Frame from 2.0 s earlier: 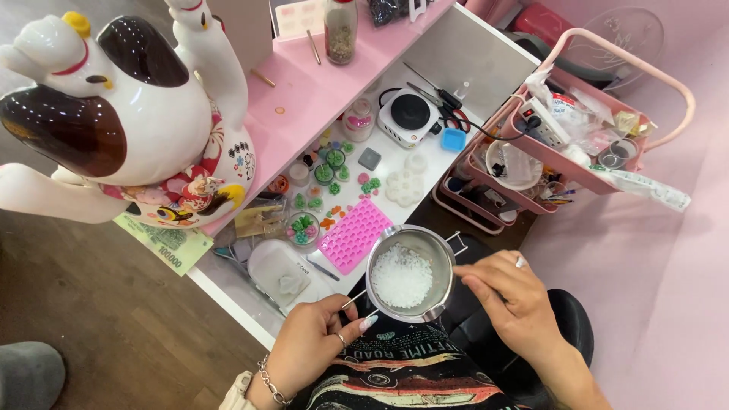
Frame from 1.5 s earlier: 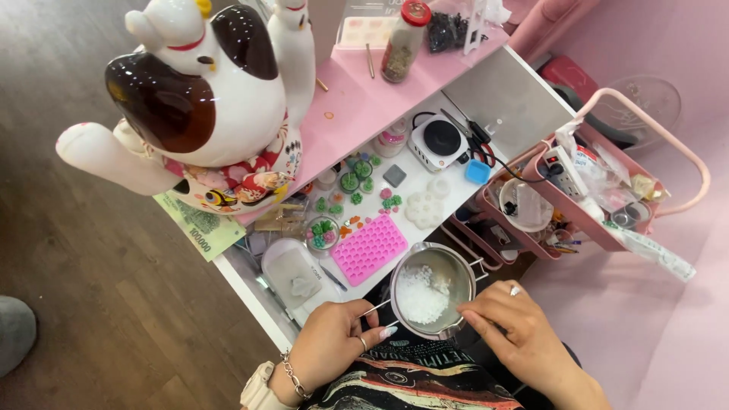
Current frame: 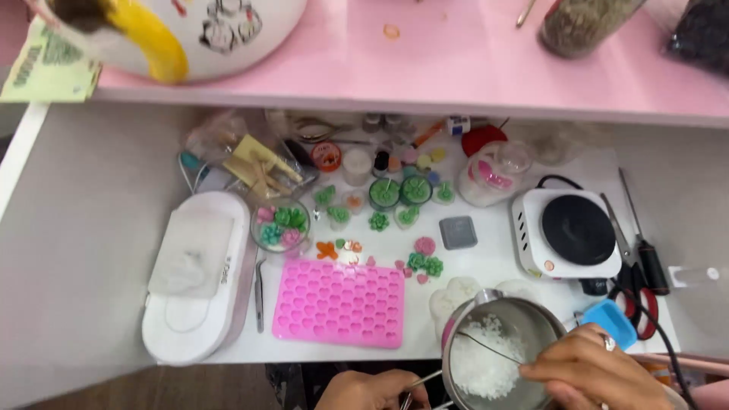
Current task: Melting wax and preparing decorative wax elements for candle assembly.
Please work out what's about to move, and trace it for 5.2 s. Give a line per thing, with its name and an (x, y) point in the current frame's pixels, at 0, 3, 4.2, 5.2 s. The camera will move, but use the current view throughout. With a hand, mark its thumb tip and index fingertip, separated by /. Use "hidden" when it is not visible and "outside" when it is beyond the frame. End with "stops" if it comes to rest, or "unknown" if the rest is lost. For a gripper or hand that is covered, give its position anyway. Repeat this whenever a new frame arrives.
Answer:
steel melting pot with wire handle: (501, 355) (320, 335) stops
long gold spoon: (490, 347) (350, 331) stops
left hand: (409, 409)/(412, 401) outside/(273, 401) stops
right hand: (552, 368)/(541, 351) (408, 195)/(402, 183) (409, 200)/(399, 184) (408, 249)/(392, 233)

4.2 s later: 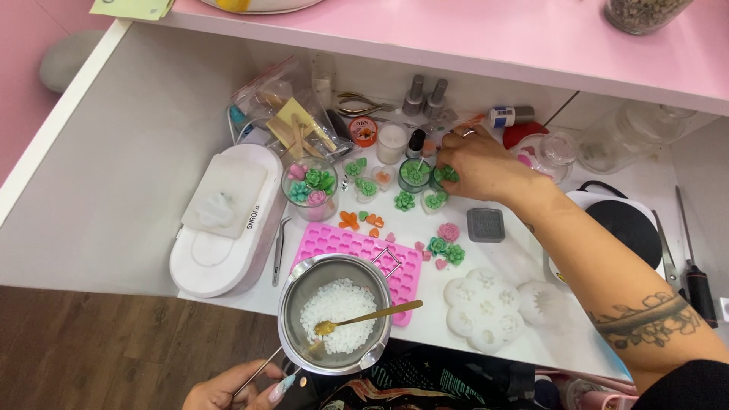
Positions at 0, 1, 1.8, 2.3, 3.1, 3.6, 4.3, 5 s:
steel melting pot with wire handle: (335, 313) (334, 312) (350, 292) (369, 287) (406, 286) (604, 13) outside outside
long gold spoon: (367, 317) (367, 315) (381, 299) (400, 293) (440, 293) (679, 28) outside outside
left hand: (280, 384)/(272, 371) (279, 384)/(273, 371) (292, 363)/(287, 348) (310, 351)/(306, 335) (335, 363)/(330, 349) (474, 112)/(474, 114) outside/(453, 41) (521, 262)/(523, 192)
right hand: (449, 186)/(441, 169) (441, 234)/(427, 213) (591, 179)/(588, 168) (535, 175)/(564, 133) (540, 174)/(571, 135) (543, 173)/(570, 129) (541, 183)/(571, 139) (532, 160)/(560, 133)

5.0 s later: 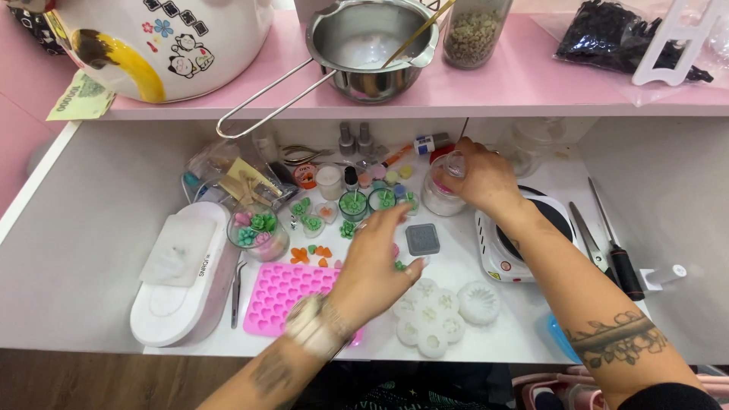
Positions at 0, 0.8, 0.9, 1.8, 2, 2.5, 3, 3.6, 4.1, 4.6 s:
steel melting pot with wire handle: (371, 48) (371, 48) (371, 48) (371, 48) (371, 48) (369, 63) (367, 81) (376, 218) (375, 188) (384, 173)
long gold spoon: (417, 33) (417, 33) (417, 33) (417, 33) (417, 33) (415, 48) (415, 76) (404, 220) (399, 186) (406, 175)
clear glass jar lid: (451, 170) (452, 168) (454, 168) (581, 158) (579, 164) (577, 179) stops
pink measuring scoop: (441, 182) (441, 182) (441, 182) (441, 182) (441, 182) (441, 182) (441, 182) (442, 194) (437, 186) (458, 179)
left hand: (422, 264)/(409, 204) (465, 215)/(431, 140) (465, 215)/(427, 140) (461, 221)/(435, 153) (468, 222)/(449, 153) (314, 83)/(269, 89) (296, 132)/(306, 153) (334, 281)/(339, 280) (353, 249)/(354, 244) (370, 230)/(370, 226)
right hand: (435, 176)/(456, 149) (440, 178)/(449, 153) (440, 177)/(447, 152) (567, 153)/(600, 144) (553, 180)/(575, 162) (548, 193)/(571, 167) (590, 213)/(592, 201) (457, 198)/(462, 186) (442, 195)/(455, 172) (472, 184)/(469, 182)

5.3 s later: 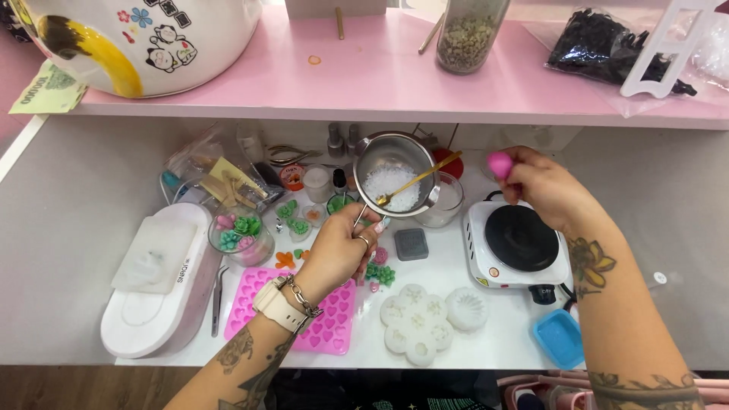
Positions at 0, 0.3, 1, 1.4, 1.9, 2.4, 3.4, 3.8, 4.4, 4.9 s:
steel melting pot with wire handle: (395, 174) (415, 167) (418, 157) (423, 155) (426, 153) (429, 155) stops
long gold spoon: (418, 179) (433, 178) (457, 150) (462, 162) (465, 172) (469, 182) (459, 168) (469, 188) (469, 186) (468, 182)
pink measuring scoop: (500, 165) (503, 151) (496, 172) (495, 183) (512, 190) (512, 203) (485, 190) (508, 214) (509, 210) (502, 207)
left hand: (381, 230)/(379, 226) (396, 219)/(393, 217) (399, 204)/(395, 195) (399, 205)/(397, 193) (399, 206)/(399, 192) (403, 206)/(402, 193) (403, 210)/(403, 197) (405, 209)/(405, 197) (397, 215)/(402, 201) (399, 213)/(400, 203)
right hand: (506, 175)/(494, 164) (475, 159)/(482, 161) (507, 179)/(500, 164) (505, 188)/(498, 173) (524, 193)/(518, 179) (524, 208)/(517, 194) (496, 188)/(481, 172) (520, 208)/(502, 193) (521, 208)/(506, 194) (514, 204)/(502, 191)

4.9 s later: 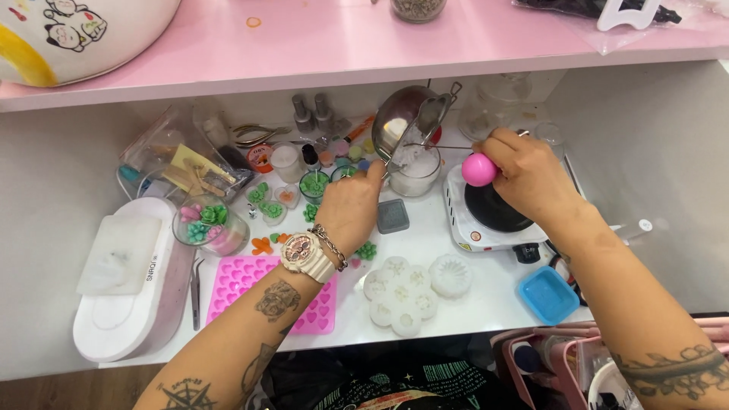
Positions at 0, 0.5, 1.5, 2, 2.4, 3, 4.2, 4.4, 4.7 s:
long gold spoon: (444, 146) (452, 138) (451, 151) (461, 138) (461, 136) (454, 143) (441, 153) (453, 147) (448, 149)
pink measuring scoop: (478, 170) (490, 161) (486, 171) (491, 164) (486, 160) (479, 161) (465, 179) (483, 170) (477, 170)
right hand: (493, 165)/(478, 152) (503, 159)/(489, 141) (496, 164)/(479, 153) (505, 156)/(489, 139) (499, 152)/(484, 137) (492, 161)/(485, 147) (479, 173)/(464, 161) (496, 165)/(484, 152) (492, 166)/(479, 154)

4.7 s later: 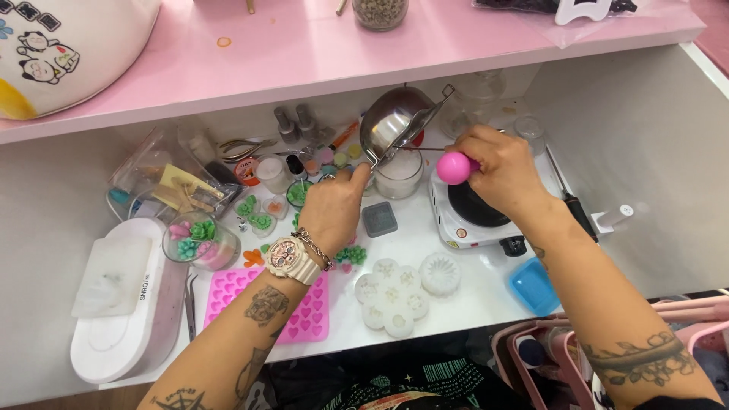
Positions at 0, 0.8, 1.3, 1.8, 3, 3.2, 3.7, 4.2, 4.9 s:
steel melting pot with wire handle: (398, 122) (395, 121) (394, 124) (378, 161) (490, 179) (498, 180) stops
long gold spoon: (425, 148) (437, 142) (433, 151) (476, 161) (540, 192) (517, 187) (530, 196) stops
pink measuring scoop: (453, 167) (463, 163) (463, 175) (578, 188) (626, 200) (591, 179) (531, 264) (525, 262) (522, 257)
left hand: (350, 191)/(362, 173) (348, 192)/(360, 174) (351, 189)/(361, 175) (361, 218)/(363, 215) (448, 207)/(448, 200) (453, 204)/(452, 198) (422, 200)/(409, 157) (324, 311)/(316, 265) (329, 316)/(322, 265)
right hand: (468, 162)/(454, 151) (480, 156)/(463, 144) (470, 165)/(460, 155) (529, 189)/(530, 182) (583, 200)/(584, 194) (565, 178)/(563, 182) (507, 257)/(538, 244) (503, 261)/(534, 252) (499, 257)/(532, 253)

